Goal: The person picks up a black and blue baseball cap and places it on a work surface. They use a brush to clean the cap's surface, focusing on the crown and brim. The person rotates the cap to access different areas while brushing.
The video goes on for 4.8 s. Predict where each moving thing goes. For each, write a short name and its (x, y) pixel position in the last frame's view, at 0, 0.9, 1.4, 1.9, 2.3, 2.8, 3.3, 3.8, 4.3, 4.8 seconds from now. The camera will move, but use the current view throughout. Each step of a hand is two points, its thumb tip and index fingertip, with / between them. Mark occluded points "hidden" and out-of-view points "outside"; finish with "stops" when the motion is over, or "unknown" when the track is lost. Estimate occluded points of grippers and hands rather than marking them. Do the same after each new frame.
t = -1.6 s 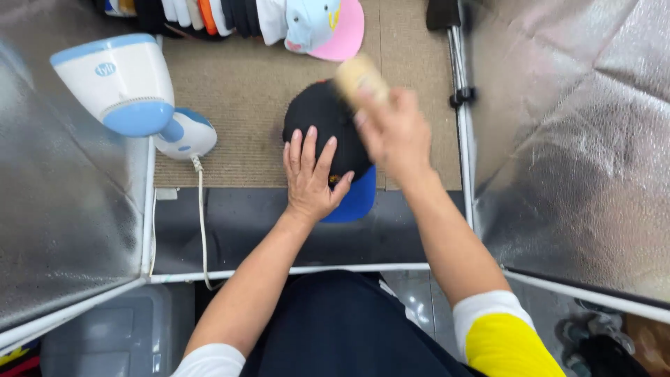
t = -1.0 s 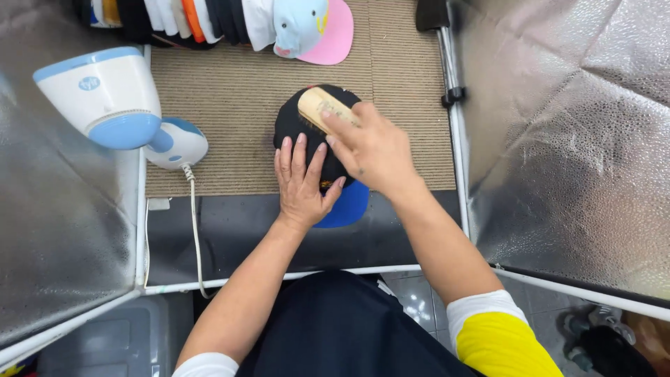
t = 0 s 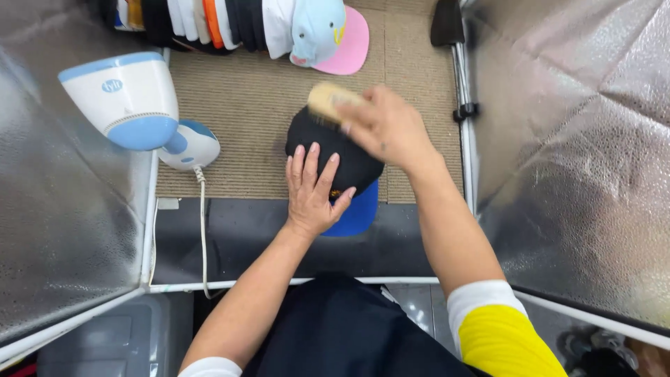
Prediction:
wooden bristle brush: (337, 105) (384, 105) (397, 140) (389, 160) (393, 169) (392, 170) (379, 102) (371, 107) (393, 172) (390, 155)
right hand: (345, 127)/(344, 110) (390, 123)/(394, 103) (399, 141)/(403, 134) (385, 159)/(385, 150) (392, 174)/(400, 162) (391, 172)/(399, 161) (383, 112)/(388, 98) (376, 110)/(374, 107) (396, 177)/(402, 169) (383, 141)/(386, 136)

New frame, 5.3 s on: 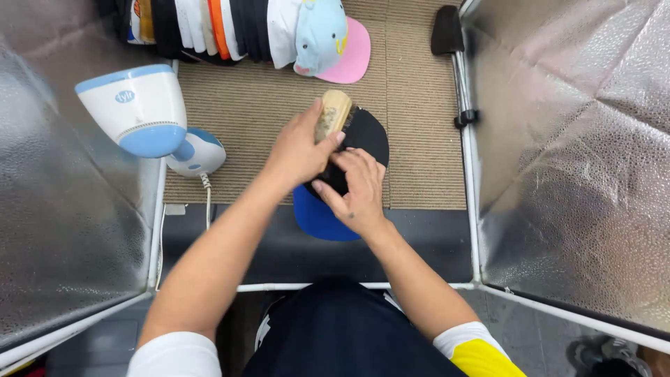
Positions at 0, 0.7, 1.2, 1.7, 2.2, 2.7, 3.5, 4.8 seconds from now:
wooden bristle brush: (333, 120) (380, 146) (335, 87) (365, 112) (350, 91) (283, 130) (285, 156) (326, 87)
left hand: (343, 136)/(321, 100) (368, 157)/(383, 152) (335, 102)/(341, 86) (360, 130)/(370, 115) (345, 112)/(358, 104) (285, 138)/(277, 123) (284, 163)/(281, 157) (331, 104)/(326, 89)
right hand: (314, 185)/(331, 156) (329, 187)/(324, 180) (328, 184)/(323, 178) (327, 187)/(323, 180) (326, 185)/(322, 177) (326, 187)/(324, 177) (330, 189)/(328, 177) (333, 188)/(328, 179)

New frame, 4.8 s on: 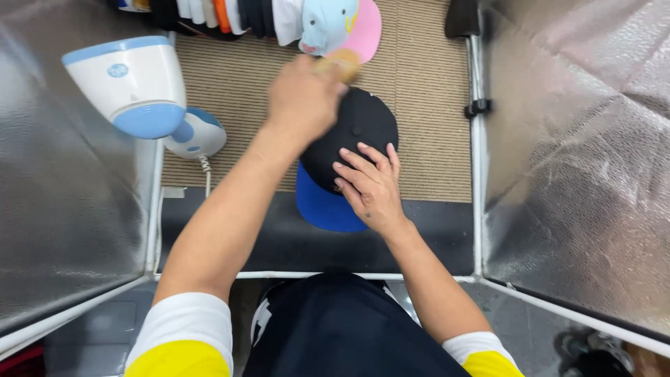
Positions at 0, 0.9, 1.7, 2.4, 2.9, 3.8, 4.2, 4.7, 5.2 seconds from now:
wooden bristle brush: (335, 70) (308, 87) (297, 133) (282, 161) (286, 141) (340, 120) (312, 120) (346, 75) (352, 114)
left hand: (340, 89)/(335, 72) (309, 96)/(300, 90) (301, 153)/(285, 128) (285, 176)/(272, 159) (285, 152)/(277, 141) (343, 143)/(333, 124) (311, 145)/(298, 120) (339, 81)/(336, 66) (355, 128)/(352, 100)
right hand: (339, 178)/(334, 168) (338, 181)/(335, 167) (367, 119)/(366, 105) (360, 94)/(355, 82) (358, 94)/(352, 83) (369, 87)/(362, 82) (373, 87)/(365, 85) (383, 93)/(373, 96) (342, 127)/(342, 93)

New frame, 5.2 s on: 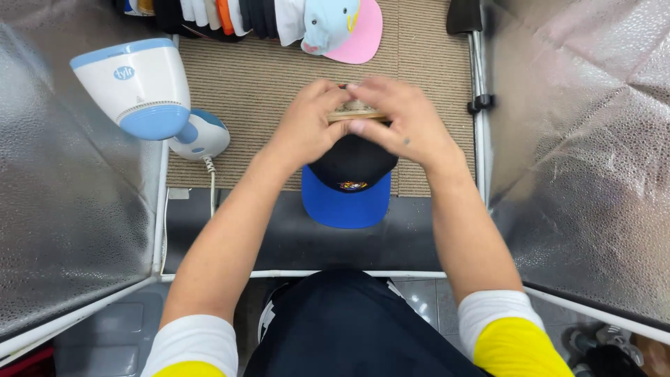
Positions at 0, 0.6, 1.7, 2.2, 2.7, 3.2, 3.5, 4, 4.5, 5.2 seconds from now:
wooden bristle brush: (355, 111) (373, 85) hidden (398, 92) (404, 146) (400, 156) (412, 164) (416, 175) (355, 111) (408, 157)
left hand: (358, 125)/(355, 97) (316, 198)/(303, 184) (312, 197)/(304, 186) (360, 189)/(346, 161) (364, 185)/(342, 158) stops
right hand: (346, 124)/(345, 90) (379, 86)/(378, 82) (380, 95)/(379, 97) (403, 102)/(408, 88) (407, 144)/(408, 138) (403, 165)/(417, 138) (414, 166)/(427, 148) (422, 178)/(428, 159) (357, 135)/(361, 111) (410, 166)/(422, 147)

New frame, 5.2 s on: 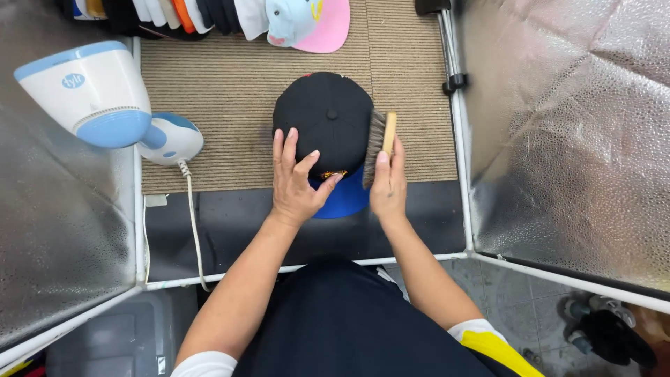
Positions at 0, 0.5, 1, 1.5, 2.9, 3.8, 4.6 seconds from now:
wooden bristle brush: (382, 145) (381, 142) (353, 94) (356, 97) (318, 104) (322, 57) (296, 93)
left hand: (342, 173)/(316, 153) (342, 173)/(317, 153) (341, 174)/(317, 153) (341, 174)/(316, 155) (343, 131)/(291, 92) (326, 65)/(307, 61) (298, 113)/(282, 85)
right hand: (384, 154)/(396, 134) (382, 161)/(397, 131) (362, 105)/(369, 85) (368, 113)/(373, 83) (327, 138)/(341, 112) (339, 164)/(342, 148) (340, 151)/(343, 139)

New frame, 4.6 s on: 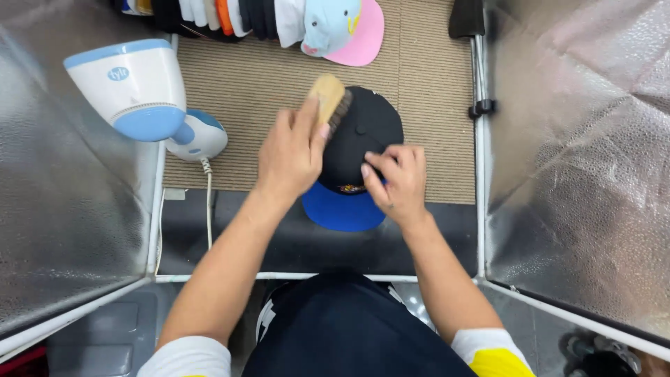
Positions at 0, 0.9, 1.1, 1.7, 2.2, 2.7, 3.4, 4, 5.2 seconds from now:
wooden bristle brush: (327, 106) (290, 136) (281, 150) (382, 193) (354, 204) (311, 188) (317, 206) (358, 209) (328, 227)
left hand: (326, 126)/(313, 97) (296, 149)/(284, 135) (287, 161)/(272, 148) (372, 204)/(392, 196) (345, 207)/(369, 215) (294, 183)/(318, 188) (313, 223)/(315, 200) (353, 226)/(361, 209) (326, 248)/(330, 228)
right hand: (363, 167)/(367, 155) (378, 118)/(372, 113) (375, 118)/(369, 113) (350, 95)/(346, 85) (353, 93)/(349, 82) (354, 94)/(350, 83) (353, 94)/(349, 83) (353, 95)/(350, 84) (355, 95)/(354, 103)

